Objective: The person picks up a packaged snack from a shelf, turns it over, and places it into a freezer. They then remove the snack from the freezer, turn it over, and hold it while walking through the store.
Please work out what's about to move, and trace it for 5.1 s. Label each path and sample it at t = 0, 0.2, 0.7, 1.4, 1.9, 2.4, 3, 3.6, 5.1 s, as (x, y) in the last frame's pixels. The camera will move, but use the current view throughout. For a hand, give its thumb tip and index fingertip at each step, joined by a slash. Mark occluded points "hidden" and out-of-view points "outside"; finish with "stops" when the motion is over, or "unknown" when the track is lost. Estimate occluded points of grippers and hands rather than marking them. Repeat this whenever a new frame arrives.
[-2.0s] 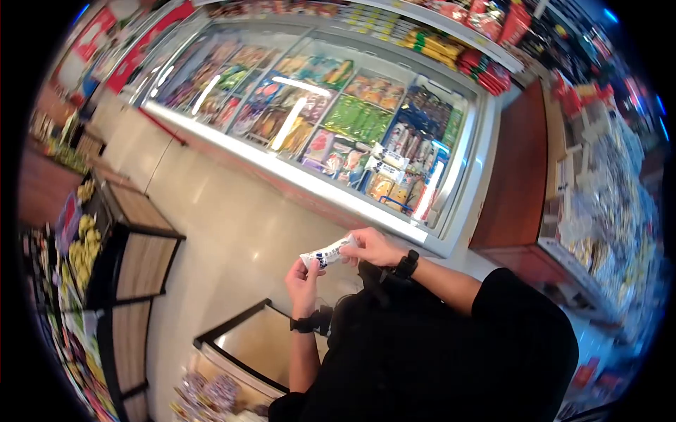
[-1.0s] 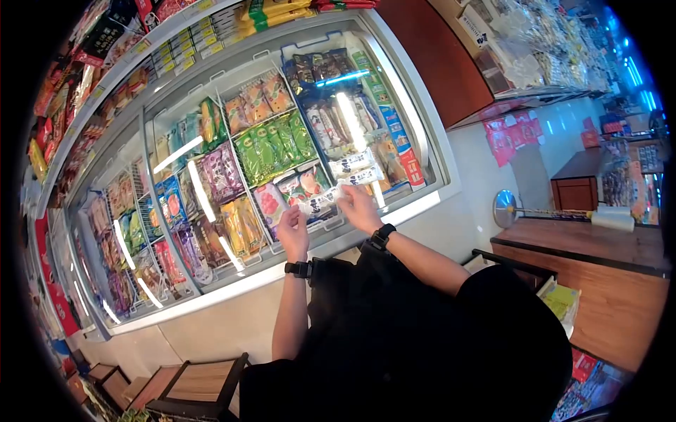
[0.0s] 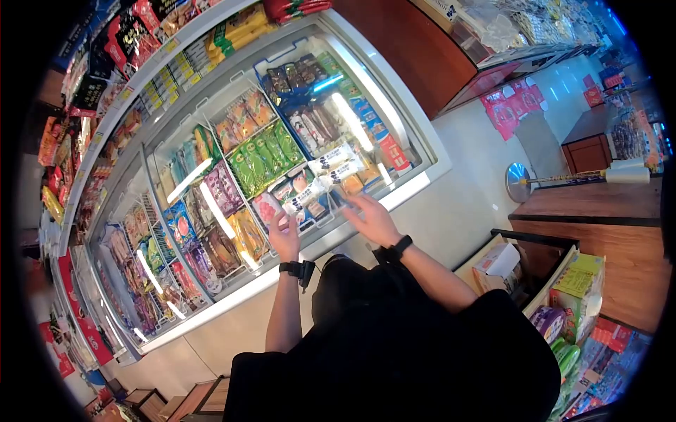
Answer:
left hand: (293, 218)/(283, 213) (306, 221)/(295, 217) (514, 217)/(511, 212) (561, 162)/(559, 161) (566, 139)/(563, 139) (579, 103)/(578, 102) (571, 76)/(571, 77) (574, 67)/(576, 68) (556, 40)/(551, 37)
right hand: (348, 212)/(352, 200) (424, 221)/(425, 212) (528, 227)/(525, 221) (572, 177)/(568, 177) (577, 154)/(573, 154) (645, 114)/(645, 112) (622, 73)/(624, 73) (586, 81)/(585, 82) (560, 38)/(557, 36)

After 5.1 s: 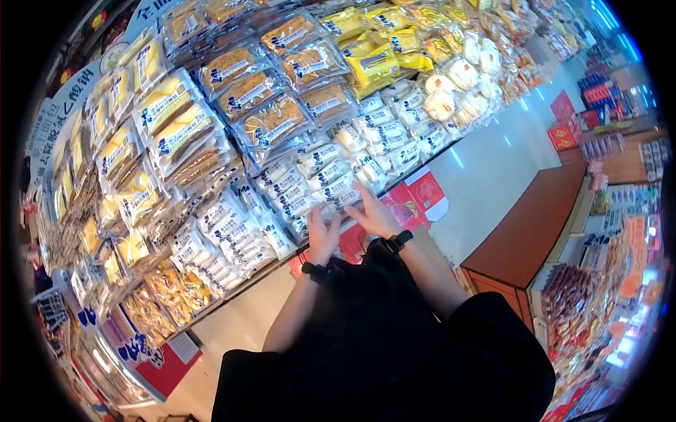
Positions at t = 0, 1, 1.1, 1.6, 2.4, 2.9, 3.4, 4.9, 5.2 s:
white snack packet with blue print: (342, 200) (350, 202) (346, 217) (284, 364) (244, 418) outside outside outside outside
left hand: (337, 215)/(324, 204) (341, 223)/(337, 221) (338, 239)/(334, 235) (288, 374)/(285, 370) outside/(251, 421) outside outside outside outside
right hand: (348, 209)/(355, 186) (364, 191)/(352, 191) (360, 208)/(348, 208) (286, 365)/(283, 359) (237, 420)/(240, 416) outside unknown

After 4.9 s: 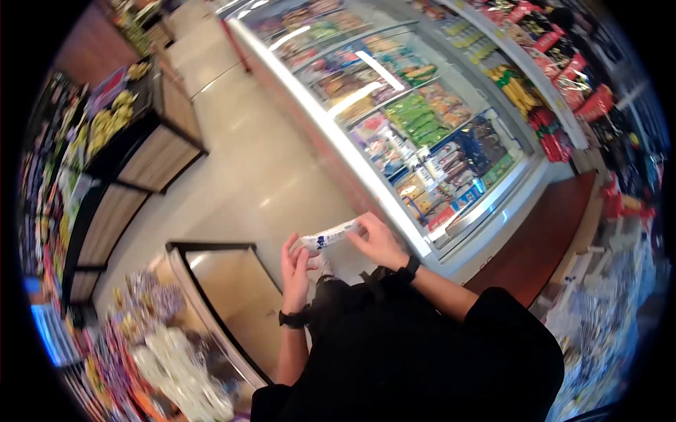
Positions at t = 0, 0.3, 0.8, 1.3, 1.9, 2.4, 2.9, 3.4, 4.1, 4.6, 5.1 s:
white snack packet with blue print: (330, 235) (325, 199) (364, 166) (395, 140) (407, 140) (409, 141) (409, 141) hidden hidden hidden hidden
left hand: (305, 248)/(299, 234) (295, 200)/(298, 185) (348, 156)/(348, 148) (386, 122)/(384, 121) (396, 120)/(397, 122) (389, 141)/(395, 140) (396, 241)/(399, 237) (393, 364)/(395, 362) outside/(441, 421) (487, 418)/(485, 416) (523, 406)/(523, 402)
right hand: (349, 234)/(352, 226) (341, 201)/(347, 195) (383, 166)/(392, 164) (413, 140)/(421, 141) (418, 130)/(429, 136) (413, 155)/(422, 162) (395, 312)/(399, 313) (385, 386)/(388, 384) outside outside (516, 418)/(514, 416)

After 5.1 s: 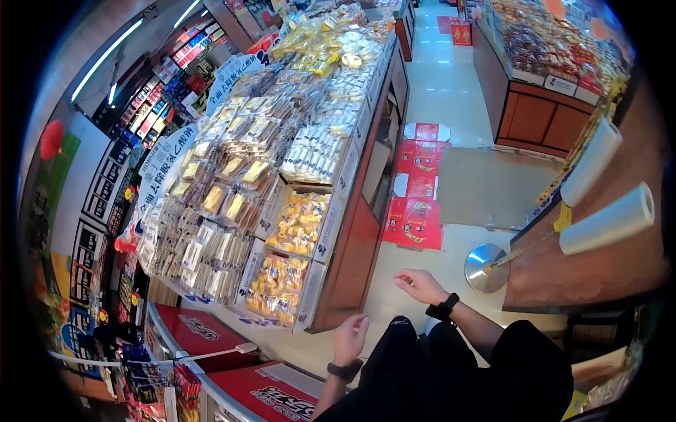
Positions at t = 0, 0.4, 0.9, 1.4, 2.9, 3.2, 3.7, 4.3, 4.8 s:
white snack packet with blue print: hidden hidden hidden hidden (349, 101) (350, 102) (343, 83) (368, 128) (392, 188)
left hand: (367, 320)/(365, 317) (383, 213)/(384, 213) (404, 145)/(405, 145) (393, 106)/(392, 108) (349, 104)/(348, 112) (351, 106)/(349, 113) (344, 92)/(341, 99) (374, 132)/(374, 137) (405, 192)/(403, 194)
right hand: (397, 282)/(398, 279) (411, 208)/(412, 207) (452, 135)/(442, 144) (417, 90)/(413, 98) (352, 95)/(352, 99) (352, 97)/(351, 99) (346, 79)/(343, 81) (364, 120)/(359, 130) (384, 182)/(385, 189)

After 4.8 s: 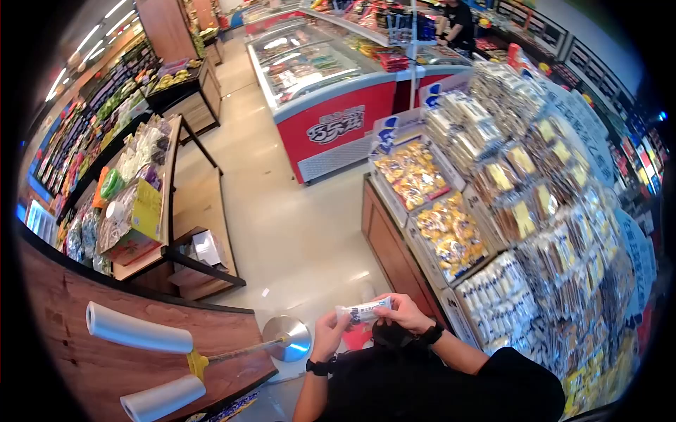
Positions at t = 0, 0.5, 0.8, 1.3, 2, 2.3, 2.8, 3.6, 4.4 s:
white snack packet with blue print: (364, 310) (285, 217) (248, 195) (224, 140) (204, 110) (201, 109) (227, 82) (276, 65) (293, 68)
left hand: (348, 314)/(352, 313) (273, 229)/(277, 230) (240, 210)/(245, 210) (216, 146)/(220, 149) (198, 114)/(199, 116) (195, 113)/(196, 115) (221, 85)/(223, 87) (272, 64)/(274, 66) (290, 67)/(293, 70)
right hand: (375, 309)/(372, 306) (292, 211)/(289, 216) (250, 185)/(249, 191) (228, 133)/(231, 140) (209, 106)/(210, 110) (207, 103)/(207, 108) (231, 79)/(233, 82) (275, 65)/(283, 68) (294, 66)/(301, 69)

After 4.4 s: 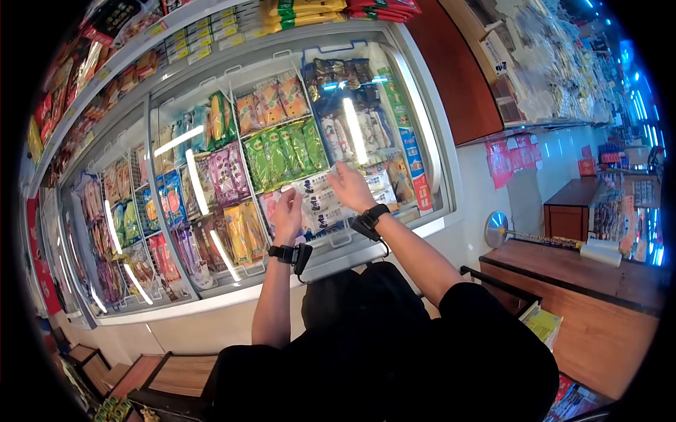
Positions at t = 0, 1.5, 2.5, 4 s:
left hand: (299, 194)/(292, 188) (517, 275)/(513, 273) (569, 206)/(565, 206) (588, 151)/(586, 152)
right hand: (329, 177)/(338, 160) (529, 286)/(526, 282) (579, 226)/(577, 225) (592, 156)/(590, 156)

